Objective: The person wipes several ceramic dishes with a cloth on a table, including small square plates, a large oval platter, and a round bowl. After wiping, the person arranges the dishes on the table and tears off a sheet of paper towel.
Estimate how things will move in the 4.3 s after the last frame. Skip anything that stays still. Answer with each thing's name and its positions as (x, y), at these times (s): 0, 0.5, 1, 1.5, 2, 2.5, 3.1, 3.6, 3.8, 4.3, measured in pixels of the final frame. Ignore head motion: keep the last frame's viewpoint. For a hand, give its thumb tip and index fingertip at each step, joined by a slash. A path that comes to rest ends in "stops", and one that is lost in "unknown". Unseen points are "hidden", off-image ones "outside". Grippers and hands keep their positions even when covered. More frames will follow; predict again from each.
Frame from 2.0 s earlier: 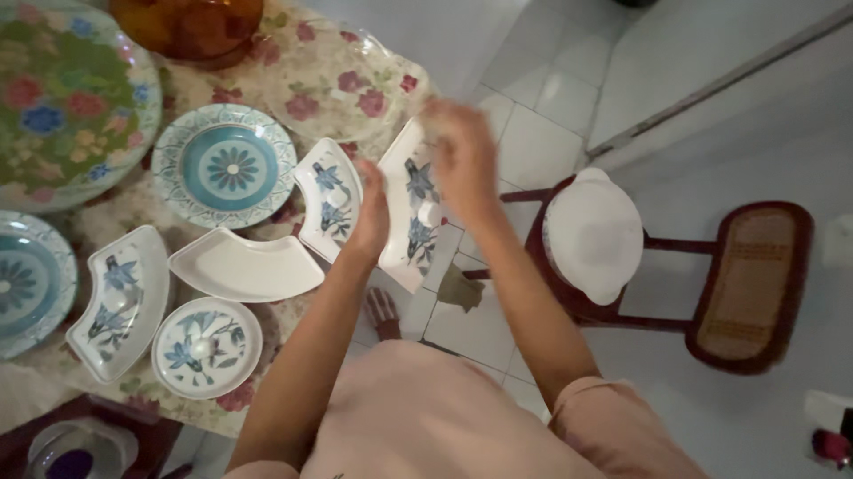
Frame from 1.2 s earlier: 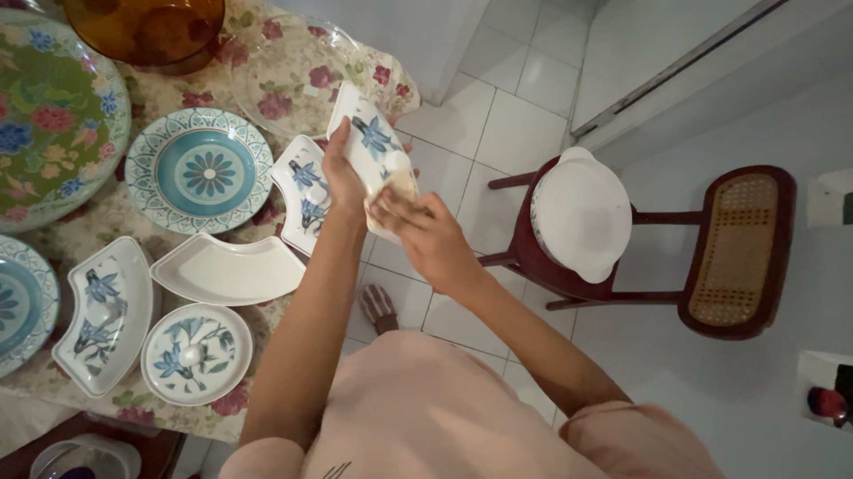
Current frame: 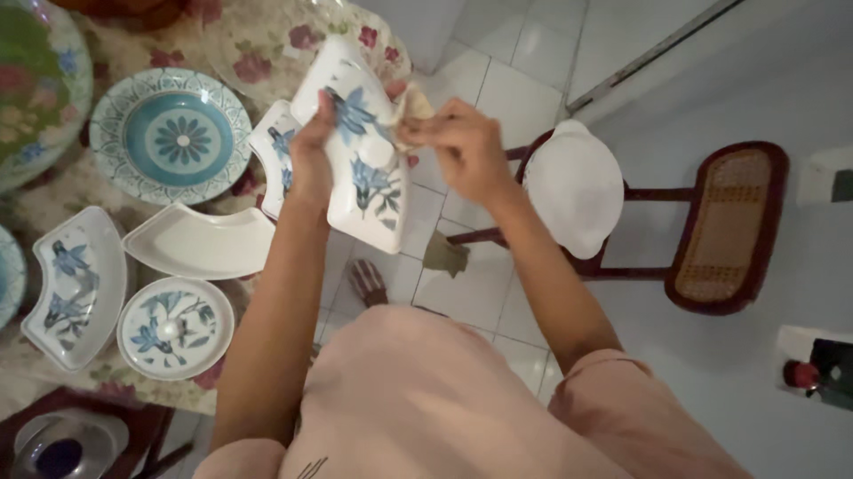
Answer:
curved white lid with blue flowers: (363, 146) (337, 112) (313, 88) (356, 124) (410, 176) (374, 175) (324, 157) (176, 246) (157, 292) (173, 292)
beige wiping cloth: (411, 113) (386, 123) (404, 151) (431, 192) (464, 174) (414, 85) (363, 182) (331, 243) (319, 241) (298, 237)
left hand: (328, 104)/(375, 97) (289, 69)/(338, 57) (246, 60)/(283, 27) (282, 87)/(329, 58) (393, 232)/(389, 120) (340, 156)/(384, 132) (323, 132)/(307, 95) (219, 186)/(118, 192) (181, 232)/(149, 250) (213, 290)/(196, 261)
right hand: (438, 133)/(403, 124) (399, 165)/(380, 130) (422, 180)/(402, 168) (440, 133)/(417, 149) (436, 115)/(427, 127) (414, 86)/(408, 54) (364, 214)/(350, 195) (317, 243)/(324, 229) (253, 274)/(261, 245) (256, 229)/(268, 231)

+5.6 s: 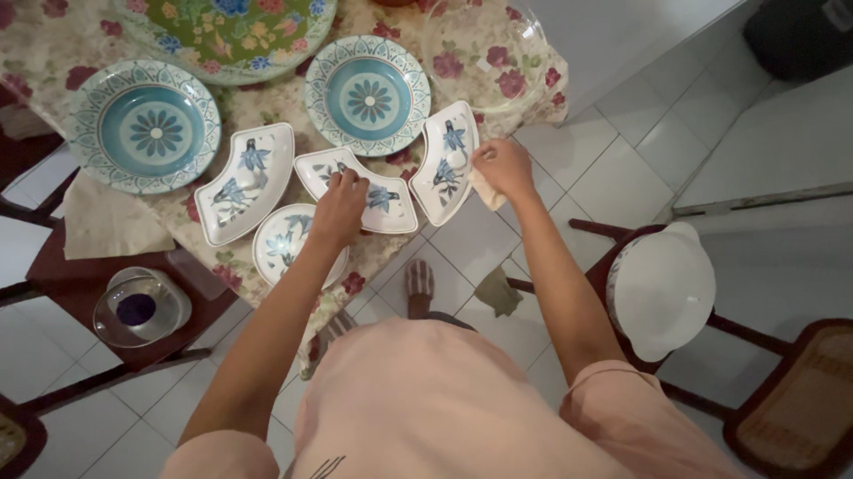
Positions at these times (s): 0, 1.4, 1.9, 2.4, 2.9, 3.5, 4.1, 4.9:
curved white lid with blue flowers: (448, 161) (538, 189) (528, 186) (522, 128) (536, 167) (534, 148) (530, 122) (504, 108)
beige wiping cloth: (486, 186) (608, 124) (592, 135) (541, 227) (569, 149) (589, 135) (548, 175) (589, 191)
left hand: (352, 208)/(363, 186) (529, 159)/(560, 184) (530, 139)/(564, 151) (530, 100)/(562, 107) (543, 128)/(569, 150) (540, 104)/(565, 121) (529, 81)/(566, 102) (539, 84)/(489, 72)
right hand: (469, 158)/(478, 154) (610, 122)/(625, 103) (564, 170)/(567, 135) (572, 232)/(552, 209) (590, 165)/(585, 150) (571, 173)/(583, 146) (554, 211)/(545, 198) (629, 180)/(607, 174)

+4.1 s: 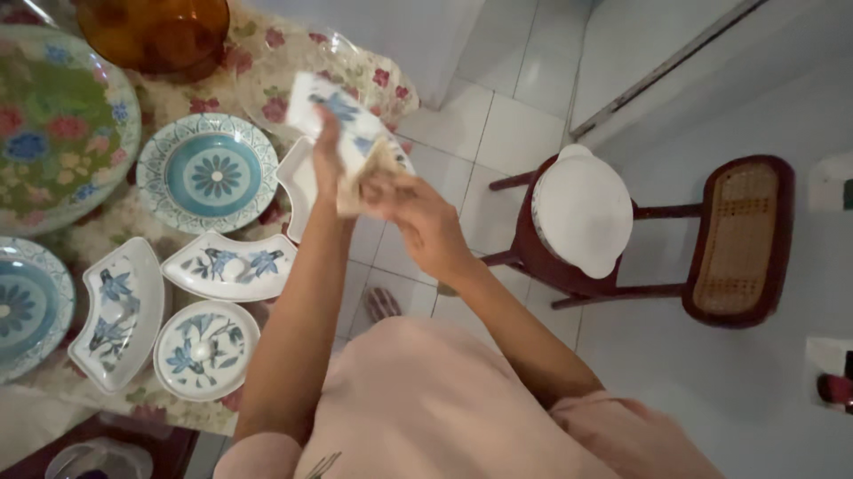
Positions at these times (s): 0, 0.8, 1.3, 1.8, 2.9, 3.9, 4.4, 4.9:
curved white lid with blue flowers: (349, 133) (324, 131) (362, 123) (286, 134) (332, 155) (178, 276) (188, 298) (182, 305)
beige wiping cloth: (367, 180) (421, 173) (435, 177) (416, 182) (372, 189) (332, 239) (316, 236) (309, 279)
left hand: (316, 101)/(368, 102) (328, 100)/(293, 105) (307, 111)/(303, 112) (243, 128)/(293, 91) (278, 134)/(342, 125) (219, 277)/(151, 240) (227, 290)/(161, 258) (250, 305)/(214, 278)
right hand: (392, 208)/(375, 201) (442, 149)/(432, 150) (411, 167)/(416, 147) (440, 171)/(421, 160) (377, 196)/(358, 177) (336, 235)/(325, 222) (328, 233)/(310, 211) (319, 267)/(305, 248)

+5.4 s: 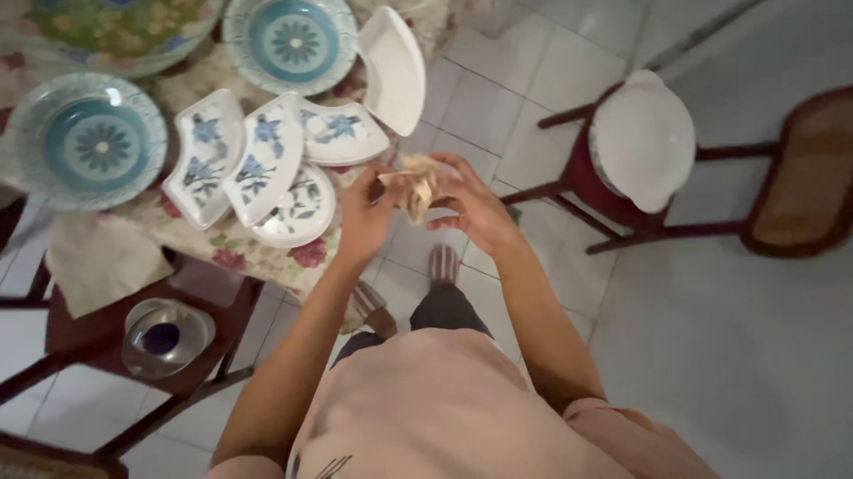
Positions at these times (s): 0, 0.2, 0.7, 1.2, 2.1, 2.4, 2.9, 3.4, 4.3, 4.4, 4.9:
beige wiping cloth: (416, 185) (439, 181) (521, 170) (519, 186) (537, 166) (539, 173) (536, 176) (558, 203) (547, 148) (553, 159) (586, 157)
left hand: (401, 181)/(401, 175) (417, 172)/(424, 165) (489, 160)/(499, 152) (483, 177)/(490, 175) (509, 193)/(460, 150) (499, 192)/(483, 153) (493, 193)/(487, 173) (527, 195)/(521, 197) (537, 164)/(521, 142) (548, 161)/(544, 151) (557, 155)/(534, 141)
right hand: (445, 182)/(434, 167) (483, 197)/(476, 186) (577, 201)/(569, 198) (548, 195)/(541, 191) (579, 149)/(564, 144) (594, 144)/(592, 128) (587, 168)/(586, 151) (587, 136)/(580, 134) (563, 185)/(553, 160) (565, 179)/(561, 152) (623, 152)/(602, 135)

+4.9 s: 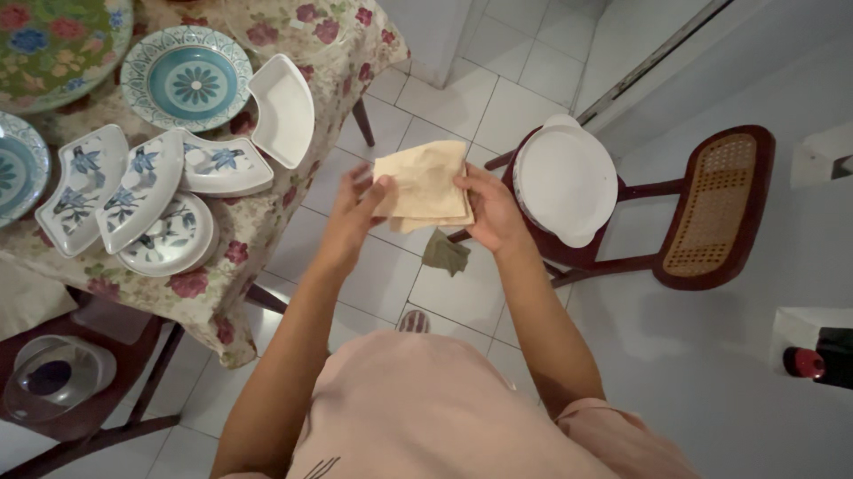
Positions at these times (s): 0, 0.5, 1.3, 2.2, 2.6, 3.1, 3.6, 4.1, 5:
beige wiping cloth: (424, 184) (432, 196) (429, 215) (366, 109) (352, 84) (341, 29) (367, 15) (379, 3) (361, 41)
curved plain white dish: (284, 110) (284, 110) (284, 110) (292, 121) (317, 98) (357, 33) (394, 3) outside outside
left hand: (381, 180)/(376, 168) (388, 176)/(409, 171) (426, 179)/(423, 173) (276, 137)/(258, 124) (302, 115)/(294, 105) (338, 44)/(313, 8) (350, 17)/outside outside outside
right hand: (460, 179)/(444, 164) (473, 187)/(451, 171) (438, 191)/(419, 190) (377, 104)/(360, 91) (349, 80)/(352, 71) (351, 45)/(340, 21) (361, 46)/(364, 33) (398, 32)/(386, 7) (366, 66)/(362, 49)

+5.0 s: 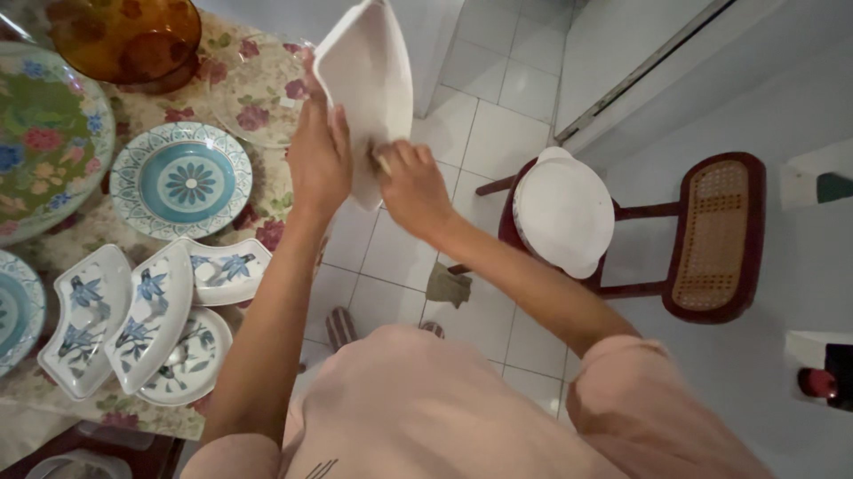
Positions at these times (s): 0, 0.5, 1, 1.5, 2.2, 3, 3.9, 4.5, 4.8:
beige wiping cloth: (377, 157) (379, 153) (382, 146) (395, 182) (434, 160) hidden (356, 180) hidden hidden
curved plain white dish: (369, 96) (393, 94) (393, 77) (361, 89) (332, 102) (369, 141) (300, 183) (305, 200) (280, 199)
left hand: (338, 109)/(302, 59) (355, 111)/(328, 66) (356, 105)/(321, 58) (331, 100)/(292, 60) (299, 114)/(310, 101) (360, 155)/(370, 143) (286, 188)/(261, 166) (300, 218)/(294, 218) (268, 214)/(269, 213)
right hand: (385, 181)/(379, 164) (378, 186)/(366, 179) (382, 176)/(377, 164) (413, 188)/(388, 190) (440, 174)/(432, 157) (382, 116)/(361, 130) (346, 178)/(354, 193) (341, 207)/(349, 206) (326, 207)/(334, 204)

